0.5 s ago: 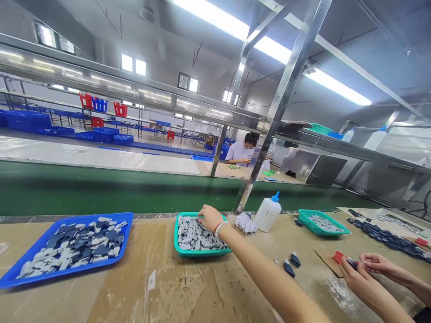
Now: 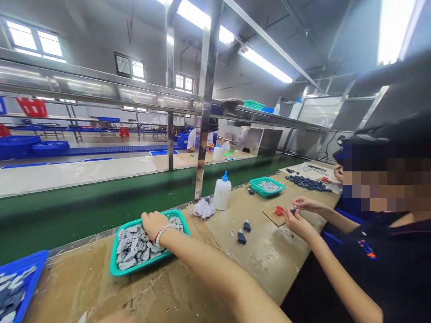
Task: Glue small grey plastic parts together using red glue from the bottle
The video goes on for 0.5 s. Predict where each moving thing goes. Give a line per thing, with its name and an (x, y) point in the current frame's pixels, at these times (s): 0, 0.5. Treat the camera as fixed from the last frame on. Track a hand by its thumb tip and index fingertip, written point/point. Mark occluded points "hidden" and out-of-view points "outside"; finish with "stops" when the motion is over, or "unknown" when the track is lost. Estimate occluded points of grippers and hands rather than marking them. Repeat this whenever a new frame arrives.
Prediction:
right hand: (147, 211)/(152, 205) (238, 235)/(220, 220)

